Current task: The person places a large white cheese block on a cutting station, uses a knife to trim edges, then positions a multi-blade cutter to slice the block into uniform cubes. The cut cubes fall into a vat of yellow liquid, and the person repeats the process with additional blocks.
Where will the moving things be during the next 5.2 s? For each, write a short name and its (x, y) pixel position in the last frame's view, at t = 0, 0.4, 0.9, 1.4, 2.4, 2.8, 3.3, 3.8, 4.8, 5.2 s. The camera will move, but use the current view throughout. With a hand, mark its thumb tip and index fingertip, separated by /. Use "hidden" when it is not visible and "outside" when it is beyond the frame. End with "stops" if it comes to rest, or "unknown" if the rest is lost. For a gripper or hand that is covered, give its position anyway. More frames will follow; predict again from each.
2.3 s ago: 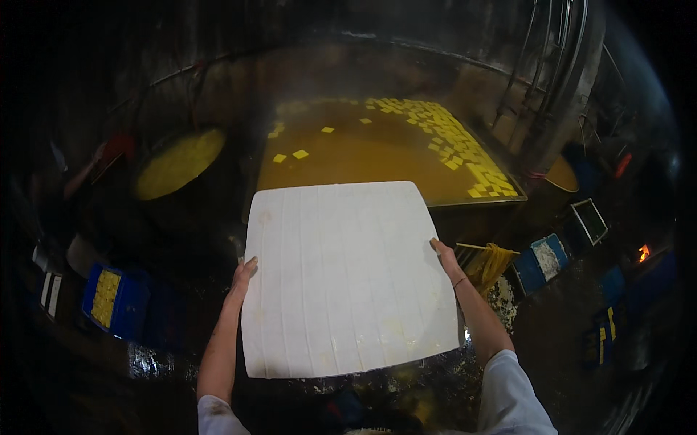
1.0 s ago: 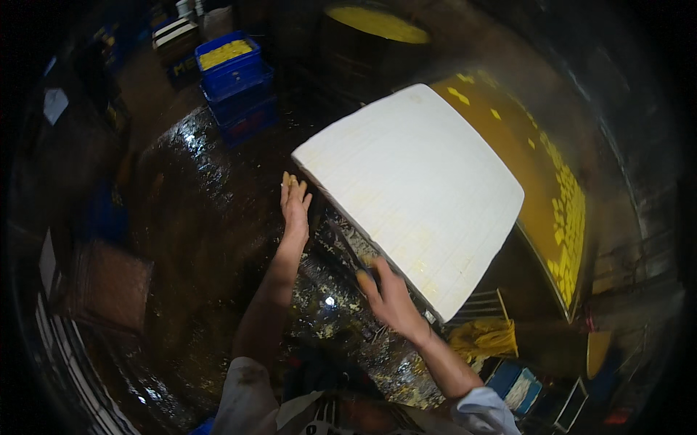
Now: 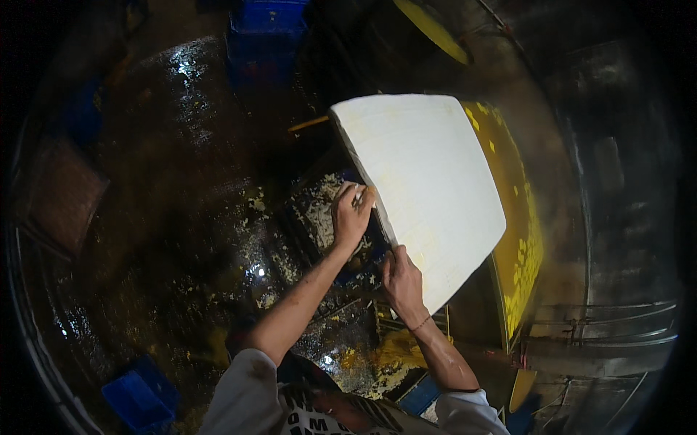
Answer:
large white cheese block: (427, 187) (427, 187) (427, 187) (425, 172) (428, 201) stops
black-handled knife: (389, 241) (414, 314) (401, 254) (447, 178) (447, 105) (415, 112) (324, 131) (249, 178) (486, 264) (495, 233)
white cheese trimmings: (358, 197) (392, 286) (333, 238) hidden hidden hidden hidden hidden hidden hidden
white cheese trimmings: hidden hidden hidden hidden hidden (431, 111) (358, 123) (312, 177) hidden hidden
left hand: (370, 191)/(364, 190) (405, 281)/(397, 279) (324, 218)/(319, 229) (388, 100)/(383, 98) (442, 120)/(451, 121) (439, 111)/(434, 115) (366, 125)/(363, 128) (323, 162)/(324, 177) (447, 205)/(458, 192) (484, 223)/(490, 215)
right hand: (387, 258)/(394, 255) (413, 326)/(417, 321) (405, 277)/(399, 275) (437, 185)/(442, 186) (440, 104)/(445, 109) (401, 108)/(411, 111) (302, 127)/(320, 127) (228, 179)/(235, 186) (481, 268)/(480, 267) (488, 237)/(491, 238)

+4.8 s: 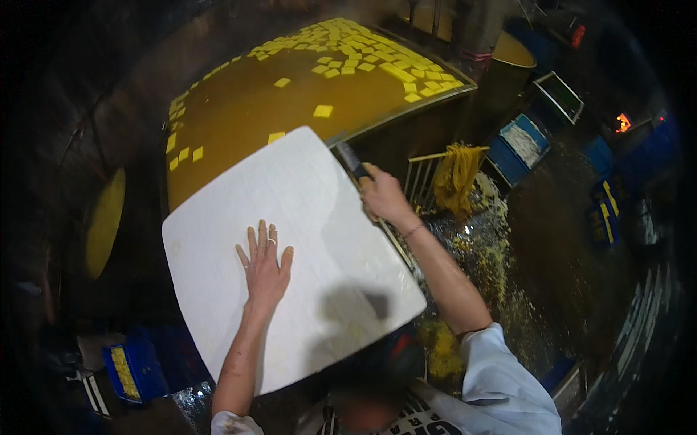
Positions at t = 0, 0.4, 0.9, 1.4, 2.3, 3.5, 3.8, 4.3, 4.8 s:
black-handled knife: (358, 170) (314, 140) (340, 176) (403, 280) (405, 287) (469, 280) (423, 259) (412, 261) (421, 257)
slatted metal cutting grid: (406, 237) (406, 237) (406, 237) (406, 237) (406, 237) (303, 279) (288, 254) stops
white cheese trimmings: hidden hidden hidden (380, 243) (237, 376) hidden hidden hidden hidden
left hand: (285, 252)/(266, 230) (301, 172)/(289, 157) (330, 159)/(317, 159) (381, 243)/(367, 240) (208, 365)/(223, 364) (221, 357)/(217, 343) (207, 317)/(202, 311) (208, 318)/(200, 311) (223, 349)/(209, 346)
right hand: (365, 185)/(362, 175) (320, 154)/(321, 142) (348, 192)/(348, 178) (412, 301)/(410, 271) (403, 302)/(408, 296) (451, 304)/(451, 290) (412, 286)/(414, 273) (405, 282)/(406, 271) (409, 279)/(410, 267)

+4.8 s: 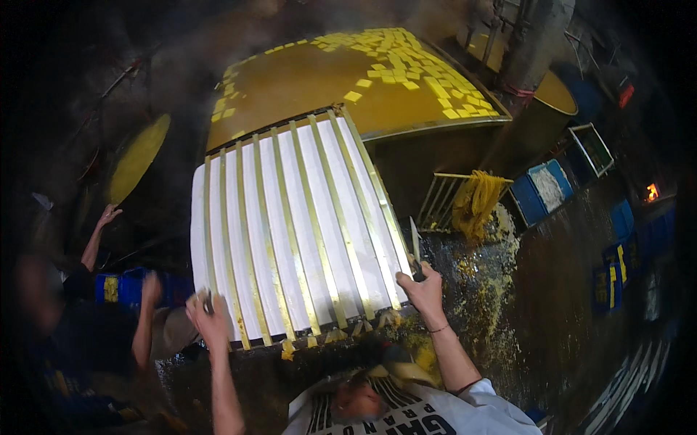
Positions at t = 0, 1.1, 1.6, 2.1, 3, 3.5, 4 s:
black-handled knife: (417, 259) (438, 259) (343, 285) (334, 108) (335, 189) (303, 110) (279, 225)
left hand: (214, 298)/(203, 292) (227, 347)/(218, 346) (312, 282)/(315, 275) (293, 269)/(263, 228) (292, 267)/(261, 230) (308, 263)/(279, 224) (291, 260)/(261, 228)
right hand: (401, 276)/(405, 266) (414, 285)/(423, 259) (338, 298)/(327, 274) (325, 115)/(333, 109) (325, 198)/(334, 194) (294, 116)/(297, 111) (265, 237)/(274, 232)

